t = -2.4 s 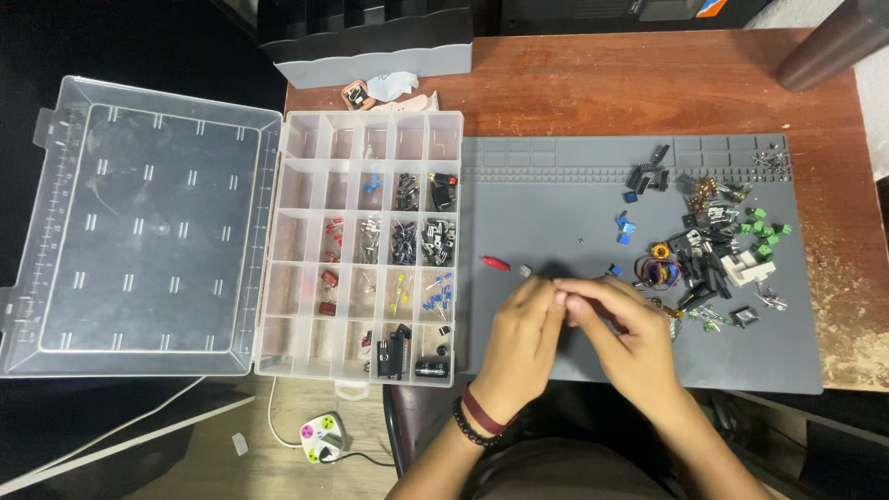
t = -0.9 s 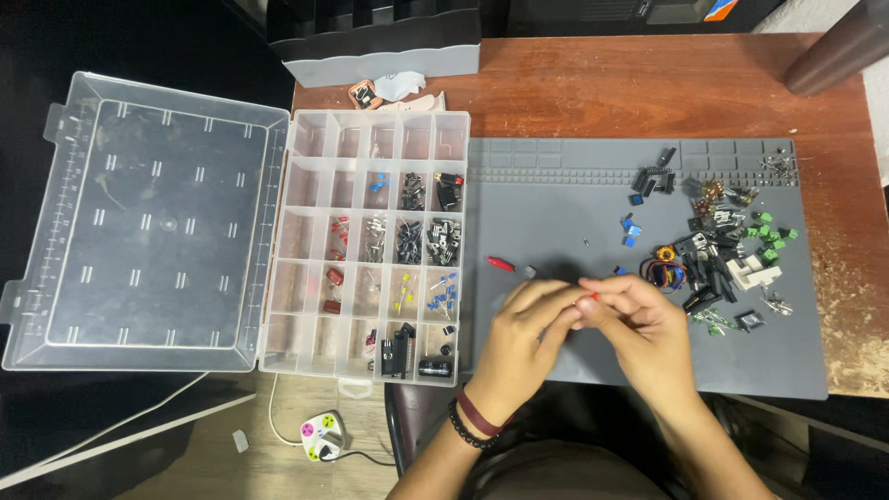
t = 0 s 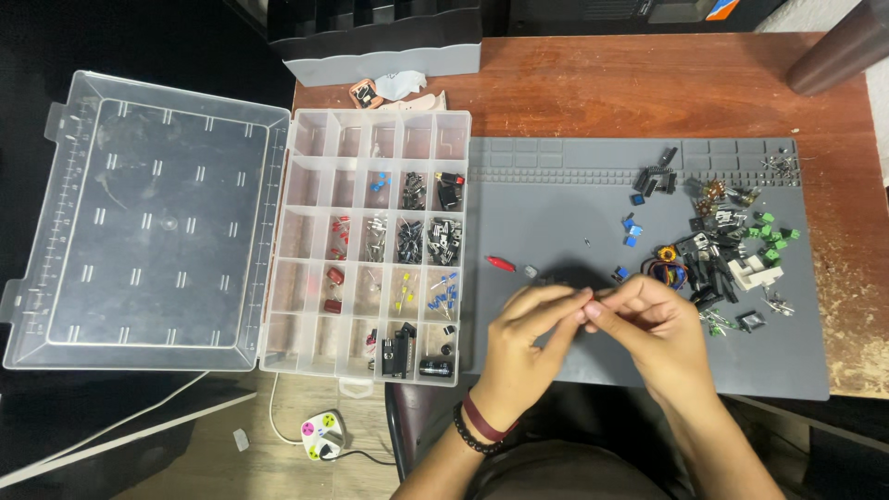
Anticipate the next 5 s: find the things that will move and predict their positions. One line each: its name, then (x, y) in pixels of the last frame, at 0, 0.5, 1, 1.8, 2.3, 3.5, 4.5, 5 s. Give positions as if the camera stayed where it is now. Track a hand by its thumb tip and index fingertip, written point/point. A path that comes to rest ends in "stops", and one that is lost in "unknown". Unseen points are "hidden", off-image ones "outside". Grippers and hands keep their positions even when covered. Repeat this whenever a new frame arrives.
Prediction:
red alligator clip: (593, 296) (592, 295) (579, 298) (584, 298) (587, 299) (326, 343) (333, 332) (338, 326)
red alligator clip: (501, 262) (501, 262) (501, 262) (501, 262) (501, 262) (501, 262) (501, 262) (527, 282)
left hand: (581, 312)/(589, 293) (574, 312)/(587, 294) (573, 302)/(575, 293) (567, 302)/(564, 313) (578, 316)/(583, 292) (326, 350)/(329, 353) (340, 331)/(341, 317) (436, 320)/(433, 299)
right hand: (590, 312)/(601, 314) (589, 310)/(590, 292) (584, 314)/(585, 300) (572, 322)/(570, 299) (583, 311)/(587, 298) (584, 317)/(600, 343) (530, 293)/(528, 274) (522, 289)/(489, 253)

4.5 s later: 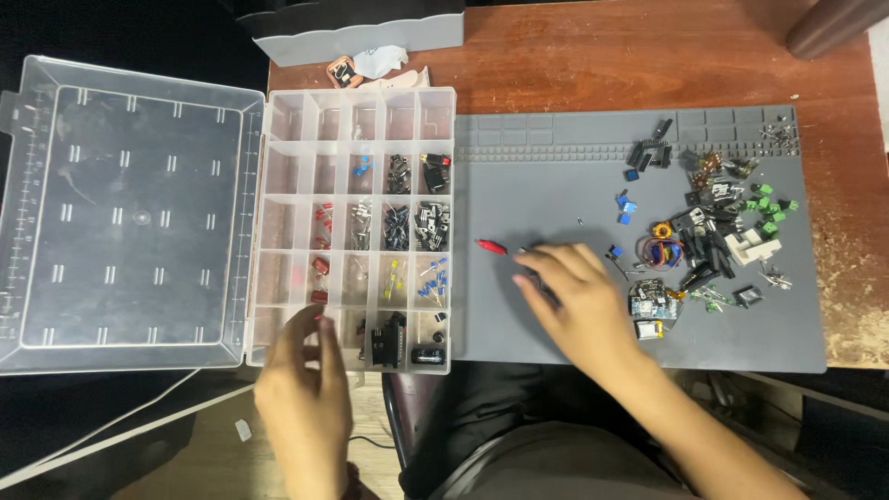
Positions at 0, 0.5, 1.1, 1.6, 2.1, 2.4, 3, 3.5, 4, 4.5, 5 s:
red alligator clip: (492, 247) (517, 267) (549, 293) (571, 296) (577, 300) (586, 300) (588, 306) (576, 309) (572, 306) (571, 305) (579, 298)
left hand: (323, 325)/(324, 310) (420, 311)/(417, 289) (540, 303)/(549, 289) (556, 301)/(562, 292) (564, 304)/(569, 293) (571, 307)/(572, 299) (568, 303)/(569, 309) (565, 307)/(566, 313) (566, 306)/(568, 309) (568, 306)/(567, 311) (560, 299)/(561, 297)
right hand: (518, 279)/(516, 260) (511, 274)/(476, 238) (556, 306)/(560, 297) (570, 310)/(571, 288) (578, 306)/(576, 304) (589, 301)/(587, 310) (580, 309)/(581, 303) (571, 318)/(571, 300) (574, 314)/(572, 300) (573, 314)/(574, 304) (577, 304)/(582, 292)

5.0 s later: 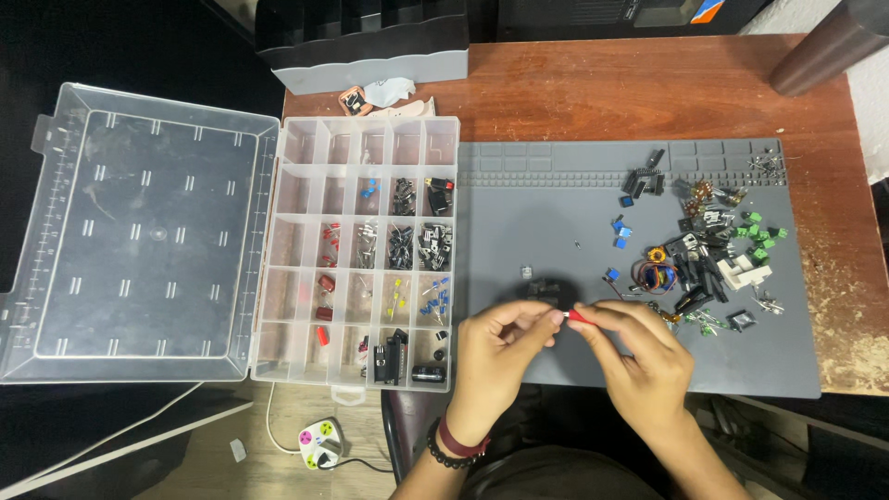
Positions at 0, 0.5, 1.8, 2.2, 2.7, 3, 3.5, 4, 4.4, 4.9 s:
left hand: (559, 318)/(560, 316) (559, 318)/(563, 317) (558, 310)/(564, 311) (561, 309)/(564, 314) (562, 309)/(565, 311) (563, 307)/(565, 312) (563, 306)/(567, 310) (561, 306)/(563, 309) (568, 318)/(572, 313) (573, 320)/(578, 316)

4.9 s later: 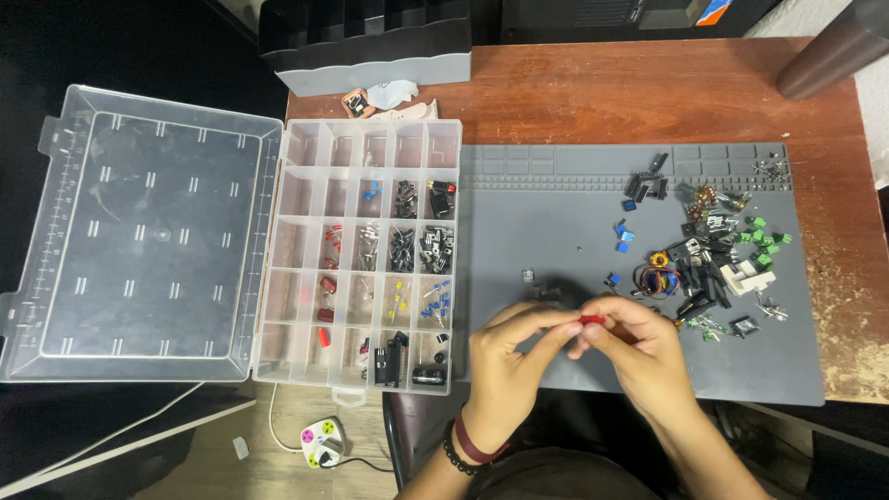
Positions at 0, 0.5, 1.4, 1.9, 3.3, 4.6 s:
red alligator clip: (590, 319) (588, 327) (446, 331) hidden hidden hidden
left hand: (573, 324)/(579, 321) (576, 330)/(583, 318) (441, 326)/(437, 308) (309, 342)/(299, 336) (284, 301)/(302, 282) (291, 303)/(297, 296)
right hand: (584, 330)/(582, 318) (589, 334)/(578, 328) (586, 334)/(575, 330) (579, 340)/(569, 339) (583, 351)/(575, 348) (584, 348)/(576, 346)

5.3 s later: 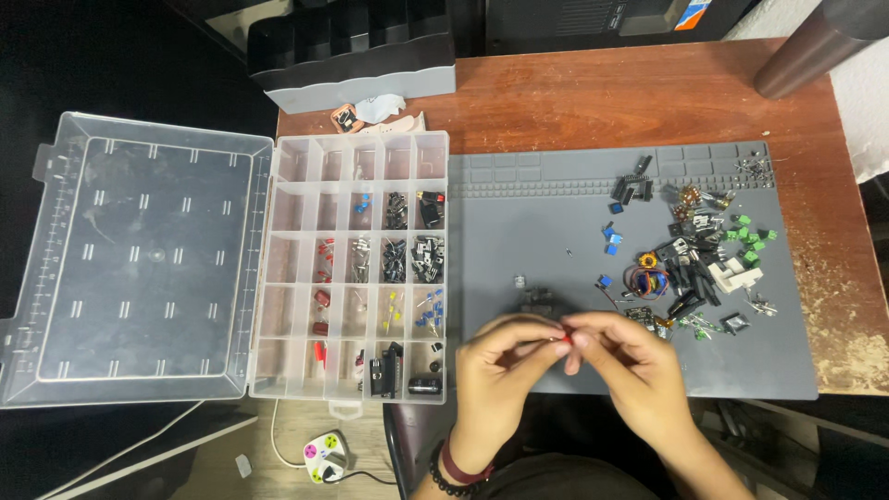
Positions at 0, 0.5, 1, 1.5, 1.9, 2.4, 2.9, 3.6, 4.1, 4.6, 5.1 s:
red alligator clip: (567, 337) (574, 326) (589, 335) (584, 325) (575, 316) (585, 313) (455, 329) (317, 347) (318, 353) (317, 364) (317, 364)
thin black component: (610, 297) (610, 297) (610, 297) (610, 297) (610, 297) (610, 297) (610, 297) (610, 297) (610, 297) (591, 236) (552, 298)
left hand: (566, 343)/(565, 336) (560, 327)/(567, 320) (572, 339)/(576, 344) (560, 324)/(564, 328) (562, 320)/(568, 312) (565, 320)/(569, 295) (549, 337)/(569, 306) (309, 350)/(305, 349) (314, 360)/(313, 358) (408, 330)/(396, 316) (525, 315)/(533, 291)
right hand: (579, 343)/(563, 324) (582, 340)/(584, 330) (598, 320)/(606, 367) (579, 338)/(579, 322) (581, 332)/(578, 332) (580, 325)/(585, 313) (566, 337)/(563, 324) (580, 329)/(576, 323) (616, 287)/(616, 276) (573, 257)/(569, 251) (565, 299)/(560, 301)

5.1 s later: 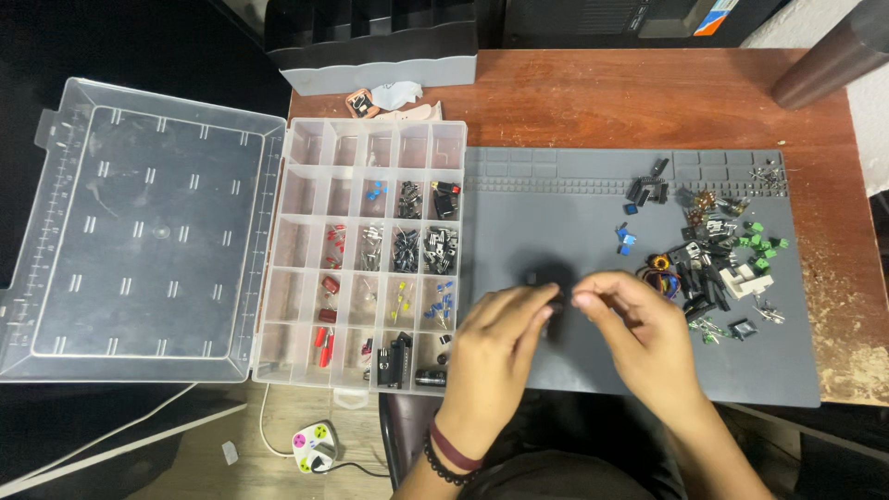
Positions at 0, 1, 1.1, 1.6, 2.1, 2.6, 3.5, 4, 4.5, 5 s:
thin black component: (567, 297) hidden hidden hidden (580, 315) (582, 315) (578, 317) (576, 318) (584, 318) hidden
left hand: (545, 312)/(555, 288) (565, 310)/(566, 318) (564, 311)/(566, 319) (583, 323)/(586, 312) (571, 316)/(572, 323) (583, 325)/(589, 301) (571, 318)/(572, 326) (586, 323)/(585, 317) (574, 318)/(575, 318) (574, 321)/(575, 324)
right hand: (581, 298)/(576, 300) (579, 323)/(576, 314) (578, 326)/(576, 314) (597, 312)/(594, 323) (586, 324)/(591, 319) (602, 316)/(597, 323) (584, 327)/(584, 319) (597, 319)/(590, 324) (589, 322)/(587, 322) (587, 323)/(587, 326)

